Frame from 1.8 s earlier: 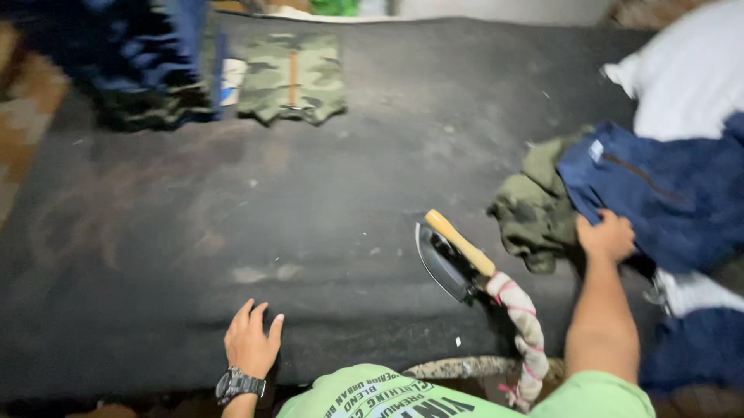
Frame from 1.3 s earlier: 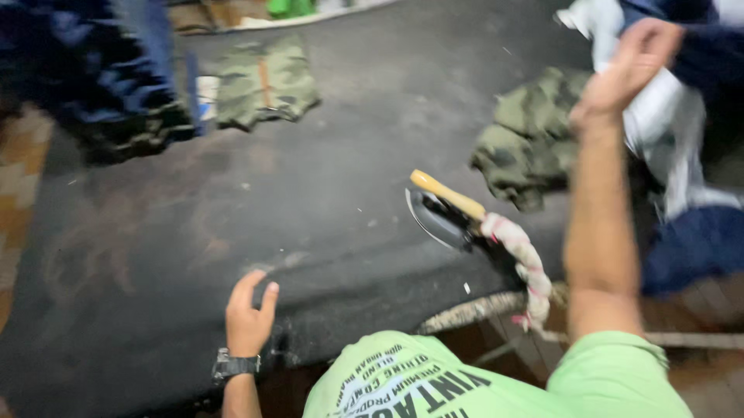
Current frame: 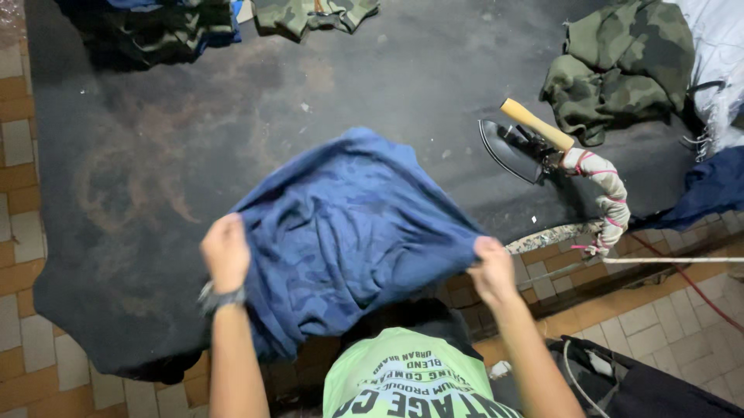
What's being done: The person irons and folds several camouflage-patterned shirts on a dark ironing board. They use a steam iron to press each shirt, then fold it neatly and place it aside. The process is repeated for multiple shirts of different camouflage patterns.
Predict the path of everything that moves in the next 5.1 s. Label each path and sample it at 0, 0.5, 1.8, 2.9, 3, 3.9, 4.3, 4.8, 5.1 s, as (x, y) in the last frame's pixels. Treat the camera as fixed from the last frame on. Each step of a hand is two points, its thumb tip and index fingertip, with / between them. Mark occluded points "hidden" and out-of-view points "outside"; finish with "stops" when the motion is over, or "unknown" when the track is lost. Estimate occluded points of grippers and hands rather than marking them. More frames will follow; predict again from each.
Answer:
blue camouflage shirt with brown zipper: (343, 238) (392, 234) (357, 181) (357, 182) (354, 173) (351, 192) (356, 178) (375, 187) (361, 185)
left hand: (232, 218)/(233, 217) (59, 196)/(61, 189) (299, 263)/(293, 273) (285, 240)/(288, 241) (291, 225)/(300, 227) (260, 210)/(245, 205) (262, 197)/(242, 202) (274, 187)/(267, 173) (275, 195)/(267, 183)
right hand: (478, 244)/(476, 242) (730, 60)/(741, 40) (456, 231)/(453, 226) (564, 130)/(568, 116) (482, 138)/(472, 125) (443, 108)/(438, 101) (437, 115)/(436, 108) (509, 204)/(495, 184) (510, 198)/(496, 181)

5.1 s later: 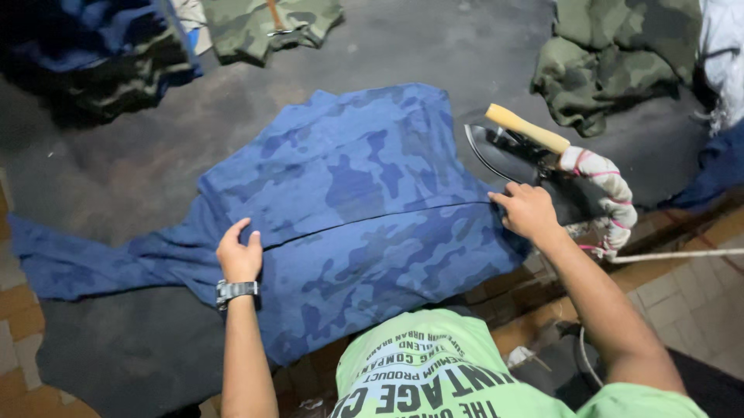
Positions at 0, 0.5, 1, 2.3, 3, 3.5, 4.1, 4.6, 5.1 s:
blue camouflage shirt with brown zipper: (346, 215) (347, 208) (359, 224) (368, 213) (360, 215) (368, 206) (352, 212) (358, 211) (349, 212)
left hand: (255, 234)/(245, 222) (218, 240)/(202, 234) (131, 251)/(87, 273) (260, 213)/(251, 201) (222, 202)/(218, 197) (285, 273)/(272, 257) (242, 316)/(231, 307) (313, 247)/(281, 228) (464, 159)/(445, 155)
right hand: (507, 214)/(491, 196) (408, 155)/(420, 123) (385, 194)/(387, 161) (509, 185)/(467, 181) (450, 194)/(455, 185) (452, 159)/(454, 170) (456, 166)/(469, 159) (524, 260)/(539, 258) (530, 257)/(531, 264)

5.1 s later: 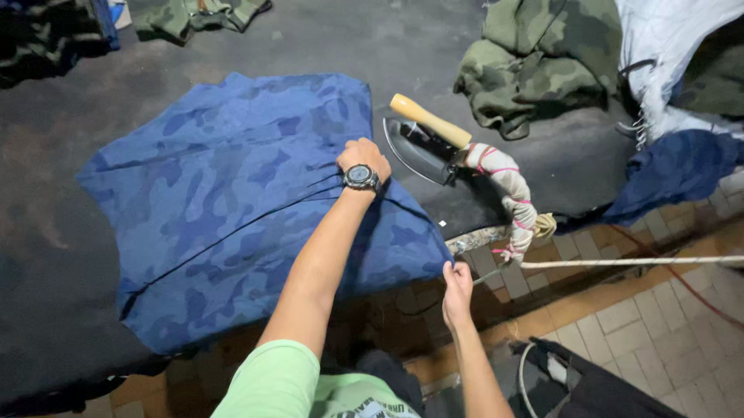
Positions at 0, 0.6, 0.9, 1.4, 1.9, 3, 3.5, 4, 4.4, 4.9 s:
blue camouflage shirt with brown zipper: (262, 203) (250, 214) (227, 209) (235, 201) (216, 201) (218, 204) (237, 201) (248, 201) (248, 182) (255, 194)
left hand: (382, 159)/(364, 154) (354, 151)/(345, 147) (311, 133)/(315, 136) (317, 111)/(299, 99) (250, 158)/(223, 148) (298, 185)/(278, 162) (200, 325)/(205, 331) (143, 233)/(121, 240) (197, 179)/(187, 174) (176, 120)/(156, 119)
right hand: (449, 265)/(450, 272) (399, 280)/(406, 273) (385, 293)/(393, 286) (369, 324)/(374, 316) (311, 314)/(318, 307) (361, 276)/(366, 274) (274, 338)/(277, 336) (225, 345)/(235, 339) (278, 328)/(272, 324) (256, 258)/(265, 250)

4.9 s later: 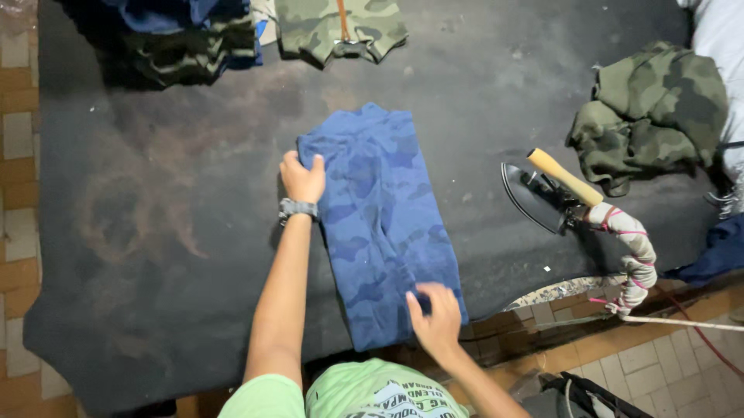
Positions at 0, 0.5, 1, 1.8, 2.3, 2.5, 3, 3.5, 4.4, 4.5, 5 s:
blue camouflage shirt with brown zipper: (381, 226) (390, 219) (385, 207) (399, 217) (404, 230) (399, 227) (400, 232) (397, 242) (404, 221) (413, 225) (409, 234)
left hand: (317, 152)/(294, 148) (327, 135)/(312, 134) (328, 119)/(319, 127) (386, 339)/(373, 341) (366, 334)/(360, 339) (367, 327)/(361, 326) (386, 342)/(382, 345) (394, 374)/(375, 363) (369, 333)/(358, 332) (368, 315)/(348, 310) (371, 311)/(368, 303)
right hand: (410, 297)/(419, 289) (408, 143)/(413, 142) (375, 112)/(378, 112) (475, 306)/(482, 302) (475, 304)/(476, 303) (463, 310)/(469, 306) (456, 324)/(455, 318) (461, 354)/(461, 339) (474, 319)/(474, 312) (477, 309)/(483, 299) (462, 285)/(467, 275)

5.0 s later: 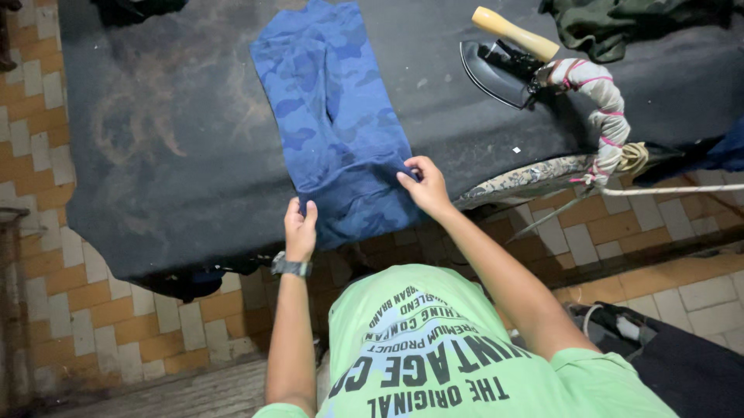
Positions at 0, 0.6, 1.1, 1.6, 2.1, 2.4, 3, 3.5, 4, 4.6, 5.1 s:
blue camouflage shirt with brown zipper: (337, 125) (350, 135) (353, 145) (335, 105) (338, 117) (340, 120) (333, 97) (341, 107) (348, 131) (338, 130) (351, 117)
left hand: (313, 204)/(314, 199) (337, 230)/(330, 238) (332, 267)/(337, 265) (278, 180)/(286, 175) (276, 86)/(278, 83) (277, 90)/(272, 77) (288, 147)/(290, 152) (302, 175)/(301, 174) (278, 107)/(277, 115) (265, 94)/(267, 95) (269, 112)/(261, 110)
right hand: (401, 174)/(407, 165) (427, 211)/(437, 201) (447, 229)/(441, 226) (431, 163)/(428, 158) (347, 52)/(351, 50) (360, 48)/(360, 44) (397, 100)/(396, 108) (414, 117)/(419, 117) (367, 59)/(377, 64) (354, 41)/(360, 38) (429, 27)/(436, 14)

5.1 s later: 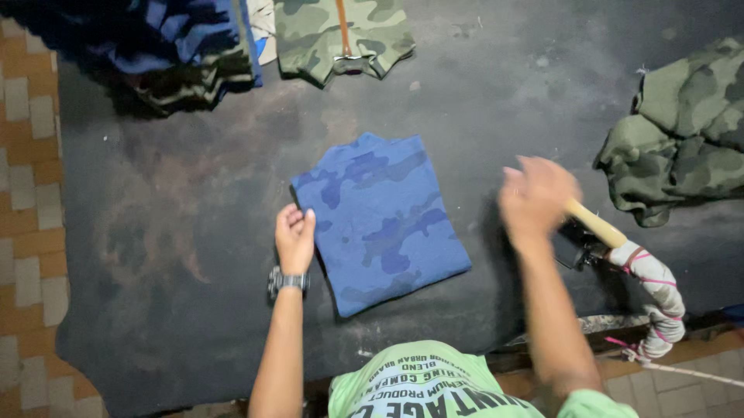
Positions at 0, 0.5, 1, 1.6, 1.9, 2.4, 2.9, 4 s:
blue camouflage shirt with brown zipper: (380, 221) (380, 221) (380, 221) (380, 221) (380, 221) (380, 221) (395, 230) (396, 233)
steam iron with wooden handle: (572, 232) (513, 212) (375, 205) (438, 187) (417, 300) (538, 260) (573, 227) (573, 227)
left hand: (309, 216)/(297, 209) (368, 320)/(365, 312) (384, 316)/(390, 314) (373, 310)/(380, 306) (373, 323)/(378, 320) (369, 326)/(374, 329) (329, 190)/(326, 194) (357, 297)/(344, 292)
right hand: (513, 179)/(524, 168) (529, 207)/(540, 193) (374, 214)/(380, 187) (439, 205)/(453, 173) (432, 323)/(431, 293) (544, 276)/(567, 255) (430, 172)/(449, 166) (467, 249)/(474, 247)

